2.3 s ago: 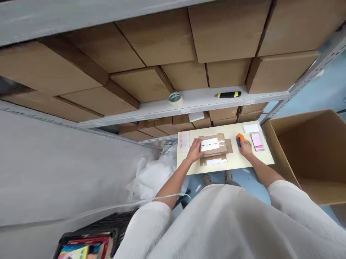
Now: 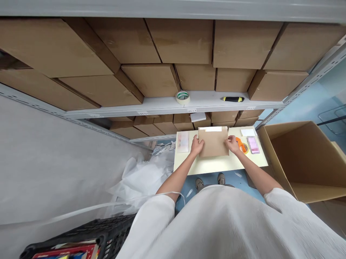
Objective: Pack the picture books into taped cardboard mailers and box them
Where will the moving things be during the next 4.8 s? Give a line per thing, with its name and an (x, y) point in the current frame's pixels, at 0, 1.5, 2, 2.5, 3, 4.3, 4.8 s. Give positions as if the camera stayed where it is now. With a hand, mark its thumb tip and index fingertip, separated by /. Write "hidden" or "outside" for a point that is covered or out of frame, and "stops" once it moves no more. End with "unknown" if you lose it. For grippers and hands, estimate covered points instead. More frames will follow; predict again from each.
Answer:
pale pink picture book: (183, 142) (183, 142) (183, 142) (183, 142) (183, 142) (204, 128) (210, 146)
left hand: (202, 140)/(197, 134) (204, 159)/(206, 144) (201, 157)/(196, 142) (184, 143)/(186, 141) (182, 144)/(177, 143) (196, 135)/(195, 131) (205, 140)/(206, 136)
right hand: (225, 138)/(228, 137) (222, 154)/(218, 136) (222, 152)/(217, 133) (222, 152)/(217, 133) stops

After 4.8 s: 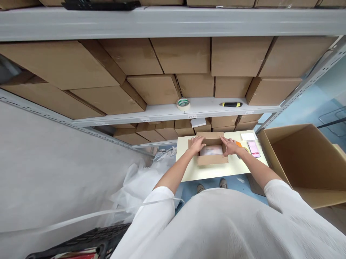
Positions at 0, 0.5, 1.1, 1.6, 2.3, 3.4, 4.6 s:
orange and blue tape dispenser: (239, 145) (239, 145) (239, 145) (239, 145) (239, 147) (225, 136) (218, 141)
left hand: (206, 144)/(206, 141) (185, 144)/(187, 141) (194, 160)/(200, 149) (199, 154)/(196, 146) (205, 156)/(207, 149) (205, 155)/(207, 149) (209, 137)/(206, 137)
right hand: (223, 157)/(219, 136) (236, 138)/(235, 137) (224, 144)/(226, 136) (226, 138)/(224, 141) (235, 149)/(235, 149) (232, 139)/(229, 137) (223, 148)/(222, 141)

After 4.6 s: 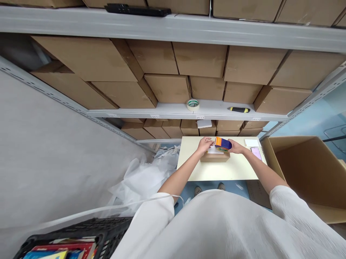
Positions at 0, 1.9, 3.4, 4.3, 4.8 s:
orange and blue tape dispenser: (223, 144) (217, 145) (221, 147) (237, 149) (234, 148)
left hand: (214, 140)/(211, 139) (194, 146)/(189, 143) (205, 155)/(206, 141) stops
right hand: (227, 151)/(226, 145) (223, 149)/(223, 145) (230, 150)/(227, 146) (245, 152)/(241, 148) (241, 149)/(238, 146)

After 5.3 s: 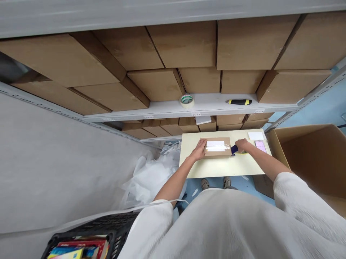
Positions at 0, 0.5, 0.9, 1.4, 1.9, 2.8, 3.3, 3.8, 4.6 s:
orange and blue tape dispenser: (235, 149) (243, 137) (211, 106) (209, 101) stops
left hand: (206, 153)/(207, 140) (206, 153)/(206, 140) (206, 153)/(207, 140) (206, 153)/(207, 141) (205, 154)/(210, 147) (240, 146)/(243, 141) (254, 143)/(256, 139) (254, 141)/(256, 138) (257, 133)/(256, 131)
right hand: (241, 153)/(239, 150) (245, 135)/(243, 137) (216, 112)/(215, 105) (214, 111)/(214, 100) (216, 157)/(216, 147) (257, 147)/(257, 142) (263, 142)/(262, 139) (260, 140)/(259, 138) (261, 133)/(259, 130)

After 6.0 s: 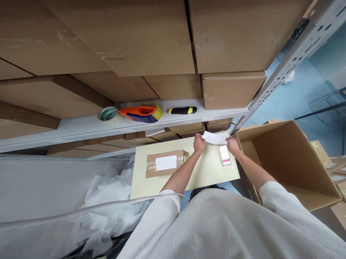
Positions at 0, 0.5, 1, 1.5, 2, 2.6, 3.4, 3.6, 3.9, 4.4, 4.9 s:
small brown cardboard mailer box: (167, 163) (167, 163) (167, 163) (167, 163) (167, 163) (168, 168) (165, 169) (165, 169) (167, 167) (172, 167) (202, 167)
white adhesive label: (211, 137) (198, 136) (195, 142) (173, 156) (165, 163) (166, 165) (164, 167) (163, 167) (167, 166) (171, 166) (202, 166)
left hand: (202, 141)/(202, 137) (197, 140)/(195, 136) (189, 142)/(185, 141) (158, 157)/(157, 154) (154, 165)/(151, 161) (156, 168)/(155, 165) (154, 174)/(161, 168) (155, 175)/(162, 168) (156, 173)/(155, 162) (162, 182)/(169, 159) (189, 181)/(199, 160)
right hand: (229, 143)/(225, 140) (228, 144)/(226, 142) (203, 146)/(204, 143) (178, 158)/(182, 156) (171, 163)/(175, 160) (177, 164)/(176, 160) (171, 168)/(171, 163) (167, 175)/(167, 163) (174, 171)/(179, 157) (181, 179)/(178, 156) (208, 182)/(210, 156)

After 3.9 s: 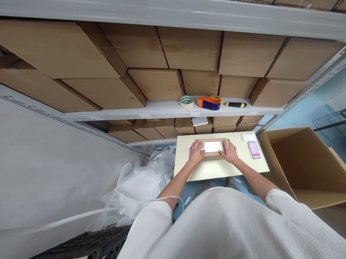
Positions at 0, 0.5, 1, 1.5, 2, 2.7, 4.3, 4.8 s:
small brown cardboard mailer box: (212, 148) (215, 149) (244, 148) (302, 157) (306, 163) (283, 158) (261, 150) (259, 150)
white adhesive label: (213, 147) (215, 148) (243, 147) (300, 156) (305, 163) (284, 158) (260, 150) (259, 150)
left hand: (205, 151)/(203, 143) (209, 160)/(213, 143) (235, 157)/(244, 141) (290, 161)/(307, 148) (293, 161)/(311, 155) (276, 159)/(283, 158) (259, 156)/(260, 156) (274, 153)/(275, 154)
right hand: (219, 151)/(222, 141) (223, 160)/(219, 141) (248, 161)/(250, 140) (304, 171)/(319, 152) (306, 175)/(321, 162) (281, 165)/(290, 162) unknown

